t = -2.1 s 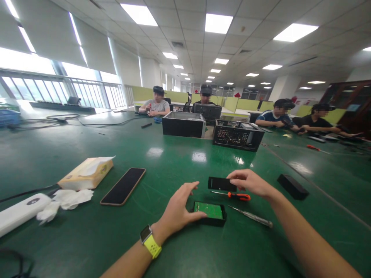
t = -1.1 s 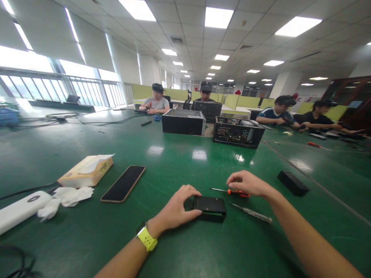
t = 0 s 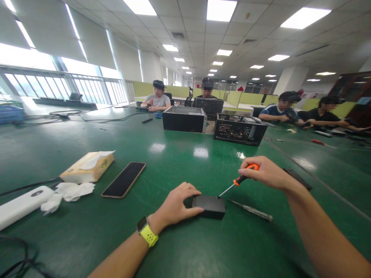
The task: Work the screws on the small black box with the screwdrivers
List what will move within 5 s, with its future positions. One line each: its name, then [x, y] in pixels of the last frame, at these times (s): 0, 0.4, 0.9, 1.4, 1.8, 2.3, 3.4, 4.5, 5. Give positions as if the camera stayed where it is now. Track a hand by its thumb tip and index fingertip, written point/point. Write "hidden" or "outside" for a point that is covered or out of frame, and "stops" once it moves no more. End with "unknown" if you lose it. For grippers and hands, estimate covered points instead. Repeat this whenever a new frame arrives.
orange and black screwdriver: [239, 181] [238, 182] [236, 182] [234, 181] [235, 182] [235, 185] [224, 194] [224, 195] [234, 175]
right hand: [238, 172]/[243, 177] [238, 173]/[242, 178] [239, 178]/[238, 175] [241, 177]/[233, 166] [242, 179]/[235, 169] [240, 178]/[236, 171] [229, 191]/[232, 184] [233, 192]/[227, 184] [243, 173]/[241, 172]

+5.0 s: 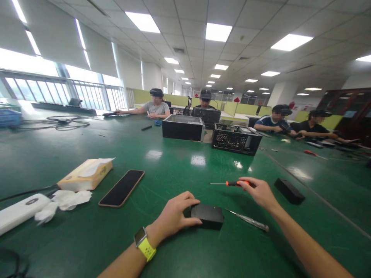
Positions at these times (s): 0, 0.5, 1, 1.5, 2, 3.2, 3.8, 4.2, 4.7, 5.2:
orange and black screwdriver: [231, 184] [234, 195] stops
clear tester screwdriver: [249, 220] [249, 220] [248, 216] [244, 215] [244, 214] [242, 212] [241, 215] [241, 219] [241, 214] [243, 214]
right hand: [241, 181]/[239, 181] [241, 200]/[242, 198] [248, 219]/[250, 221] [245, 219]/[245, 218] [246, 216]/[244, 217] [248, 213]/[239, 211] [239, 218]/[234, 217] [233, 222]/[233, 220] [237, 217]/[238, 219] [226, 217]/[225, 200]

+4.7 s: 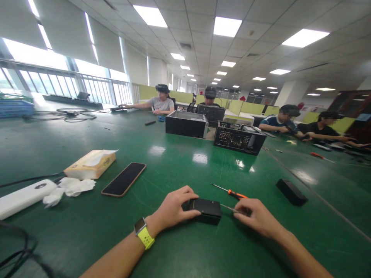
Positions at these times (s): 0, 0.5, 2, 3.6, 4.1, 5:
small black box: [206, 212] [206, 212] hidden [270, 186] [212, 213] [206, 220]
flat black box lid: [206, 207] [206, 207] hidden [271, 183] [212, 209] [206, 216]
right hand: [235, 214]/[236, 216] [224, 214]/[224, 197] unknown

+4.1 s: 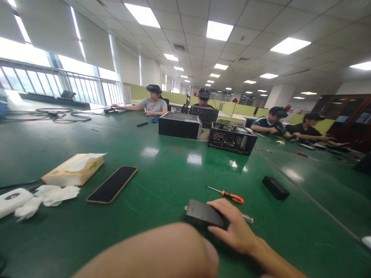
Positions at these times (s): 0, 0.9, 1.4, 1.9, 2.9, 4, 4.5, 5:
small black box: [206, 216] [200, 224] stops
flat black box lid: [206, 212] [200, 220] stops
orange and black screwdriver: [227, 195] [228, 195] [231, 192] [236, 198] [219, 193] [223, 191] [225, 196] [225, 195]
right hand: [211, 229]/[206, 206] [231, 198]/[230, 192] [240, 191]/[236, 191] [245, 190]/[241, 191] [220, 184]/[219, 179] [228, 180]/[225, 176] [227, 185]/[224, 177] [228, 186]/[225, 178]

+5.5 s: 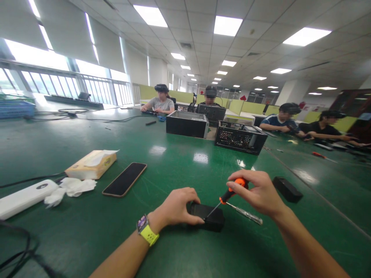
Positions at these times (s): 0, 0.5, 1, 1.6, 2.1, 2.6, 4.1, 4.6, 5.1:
orange and black screwdriver: [225, 198] [221, 199] [225, 203] [225, 205] [222, 202] [229, 187] [231, 192] stops
clear tester screwdriver: [244, 213] [244, 213] [244, 213] [244, 213] [244, 213] [244, 213] [246, 229] [245, 218] [245, 223]
right hand: [227, 184]/[229, 185] [231, 193]/[224, 185] [231, 195]/[226, 185] [232, 197]/[227, 186] [232, 197]/[226, 188] [237, 176]/[235, 175] [247, 228]/[246, 232] [247, 222]/[246, 222] [247, 228]/[245, 226]

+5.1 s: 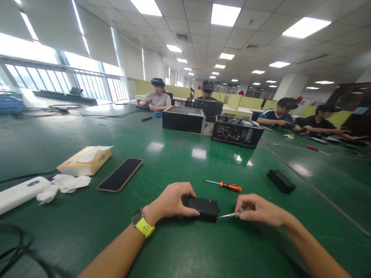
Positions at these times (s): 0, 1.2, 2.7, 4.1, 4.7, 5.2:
small black box: [203, 209] [203, 208] [203, 207] [226, 189] [266, 182] [266, 182]
flat black box lid: [203, 205] [203, 204] [203, 204] [227, 184] [267, 178] [268, 178]
left hand: [199, 216]/[194, 201] [199, 215]/[194, 201] [199, 216]/[193, 200] [197, 190]/[194, 184] [197, 191]/[195, 190] [197, 193]/[195, 191]
right hand: [240, 219]/[239, 216] [237, 216]/[238, 218] [229, 210]/[229, 211] [235, 193]/[235, 185] [271, 184]/[276, 183] [272, 184]/[276, 182]

